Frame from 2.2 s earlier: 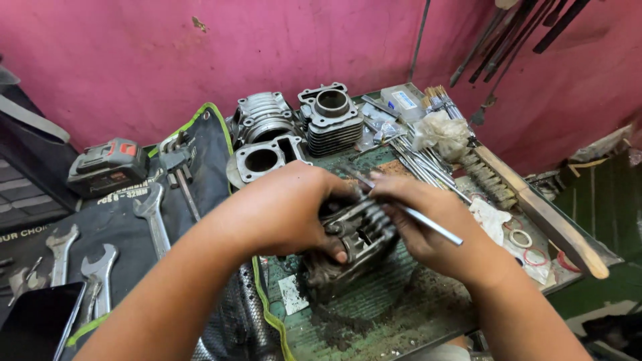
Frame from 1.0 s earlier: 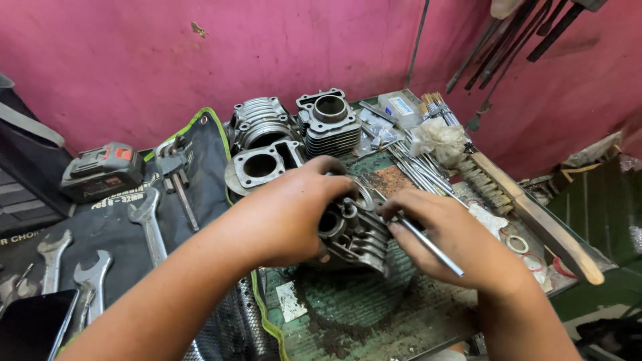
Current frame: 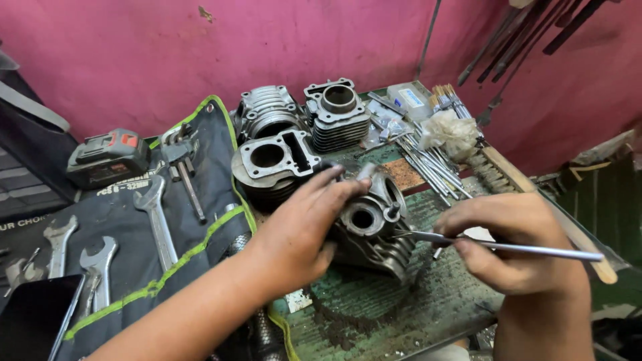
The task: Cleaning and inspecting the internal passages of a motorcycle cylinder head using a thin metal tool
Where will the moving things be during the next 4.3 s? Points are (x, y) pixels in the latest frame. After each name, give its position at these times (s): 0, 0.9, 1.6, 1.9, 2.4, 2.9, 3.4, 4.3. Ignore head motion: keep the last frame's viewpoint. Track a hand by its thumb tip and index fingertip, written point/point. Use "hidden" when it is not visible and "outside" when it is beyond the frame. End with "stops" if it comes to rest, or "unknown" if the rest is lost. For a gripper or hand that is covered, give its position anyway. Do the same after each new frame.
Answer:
grimy motorcycle cylinder head: (369, 221) (367, 222) (370, 211) (371, 206) (379, 214) (376, 212) stops
thin silver-handled brush: (492, 246) (488, 267) (471, 277) (445, 293) (447, 296) (456, 296) (442, 298) (433, 304)
left hand: (318, 244)/(361, 187) (317, 221)/(365, 186) (340, 216)/(375, 207) (355, 222)/(387, 220) (367, 213)/(400, 194) (341, 220)/(365, 160) (372, 243)/(349, 151) (364, 215)/(332, 152)
right hand: (457, 241)/(445, 233) (444, 249)/(427, 253) (433, 266)/(418, 258) (416, 283)/(410, 274) (413, 282)/(407, 271) (429, 288)/(416, 276) (411, 282)/(400, 266) (401, 293)/(392, 279)

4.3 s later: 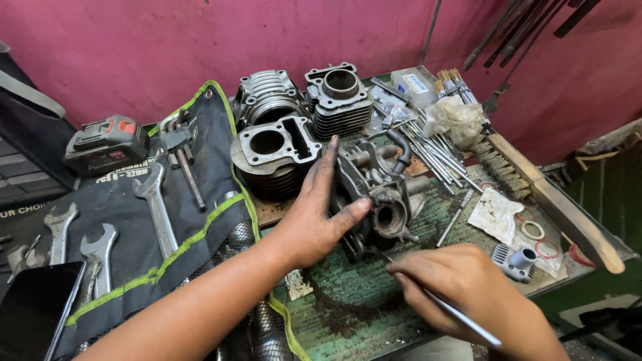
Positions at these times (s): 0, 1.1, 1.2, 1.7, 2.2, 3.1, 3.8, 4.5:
thin silver-handled brush: (433, 295) (443, 293) (448, 299) (453, 297) (447, 305) (441, 307) (498, 301) (453, 294)
left hand: (364, 204)/(332, 140) (382, 184)/(335, 150) (381, 185)/(331, 150) (376, 179)/(324, 152) (377, 176)/(331, 149) (378, 178)/(332, 154) (386, 194)/(333, 151) (387, 212)/(352, 139)
right hand: (401, 283)/(392, 270) (412, 277)/(403, 264) (417, 285)/(412, 275) (425, 283)/(412, 269) (422, 296)/(414, 285) (416, 298)/(411, 288) (492, 304)/(482, 283) (437, 307)/(430, 273)

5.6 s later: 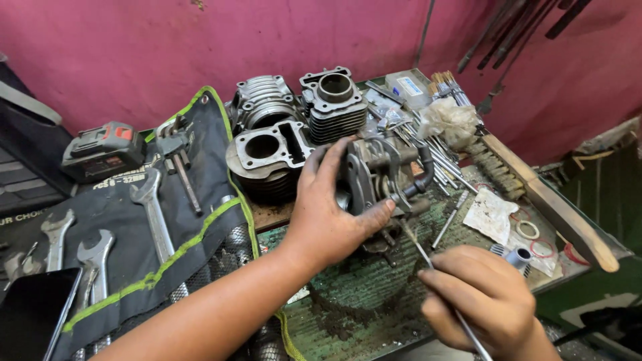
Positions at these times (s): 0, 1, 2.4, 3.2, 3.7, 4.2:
grimy motorcycle cylinder head: (382, 193) (376, 196) (374, 200) stops
thin silver-handled brush: (448, 298) (434, 295) (444, 243) (447, 282) (420, 290) (422, 303)
left hand: (389, 207)/(348, 140) (363, 202)/(341, 148) (356, 187)/(340, 152) stops
right hand: (427, 302)/(425, 276) (421, 306)/(416, 282) (417, 223)/(410, 215) (418, 271)/(413, 254) (401, 291)/(424, 292) (408, 311)/(417, 302)

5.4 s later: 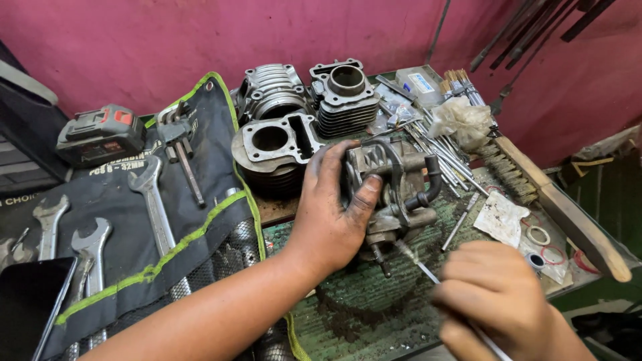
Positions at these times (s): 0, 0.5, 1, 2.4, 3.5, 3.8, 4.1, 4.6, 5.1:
thin silver-handled brush: (453, 302) (481, 280) (489, 218) (534, 236) (532, 234) (532, 228) (487, 271) (472, 259) (446, 263)
left hand: (373, 182)/(354, 146) (373, 182)/(354, 146) (368, 179)/(356, 144) (361, 189)/(417, 164) (357, 190)/(421, 166) (342, 188)/(414, 149) (360, 184)/(394, 142) (338, 190)/(376, 135) (357, 183)/(391, 142)
right hand: (440, 309)/(442, 306) (433, 272)/(432, 280) (450, 235)/(438, 256) (467, 238)/(465, 249) (490, 223)/(476, 236) (492, 211)/(475, 222) (438, 240)/(434, 234) (436, 240)/(425, 226) (414, 251)/(408, 228)

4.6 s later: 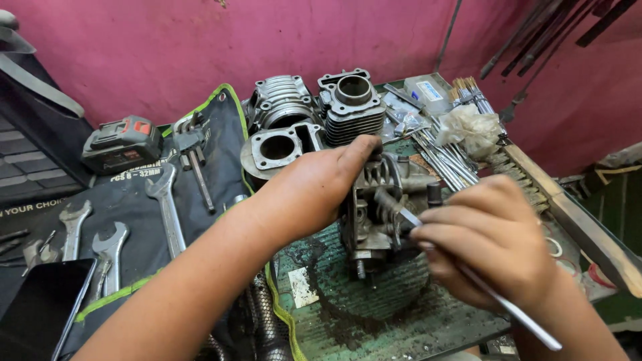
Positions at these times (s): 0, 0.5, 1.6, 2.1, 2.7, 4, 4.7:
thin silver-handled brush: (463, 267) (439, 271) (437, 261) (426, 280) (438, 275) (420, 276) (449, 261)
left hand: (338, 196)/(375, 142) (356, 190)/(390, 149) (388, 265)/(329, 144) (383, 253)/(352, 156) (378, 254)/(350, 158) (378, 244)/(346, 159) (377, 245)/(342, 159)
right hand: (428, 248)/(418, 234) (407, 258)/(403, 235) (397, 238)/(394, 225) (380, 258)/(385, 245) (396, 255)/(402, 246) (391, 265)/(379, 240) (402, 234)/(399, 231)

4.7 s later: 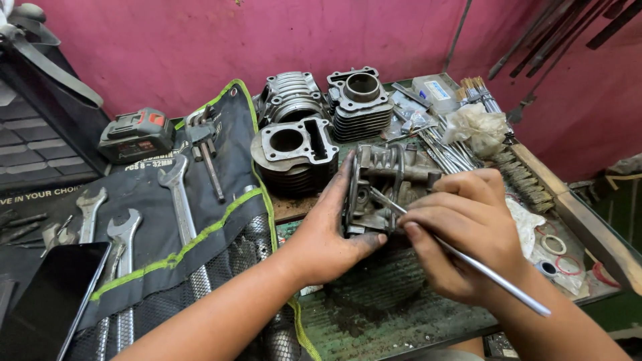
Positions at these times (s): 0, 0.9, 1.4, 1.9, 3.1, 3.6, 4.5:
thin silver-handled brush: (453, 251) (462, 236) (495, 228) (535, 249) (516, 272) (517, 268) (496, 267)
left hand: (383, 238)/(351, 154) (389, 248)/(345, 163) (387, 247)/(344, 158) (388, 255)/(347, 159) (385, 247)/(346, 163) stops
right hand: (409, 224)/(405, 222) (419, 218)/(407, 211) (436, 207)/(435, 212) (484, 232)/(469, 236) (468, 267)/(463, 265) (462, 247)/(456, 251) (442, 260)/(437, 256)

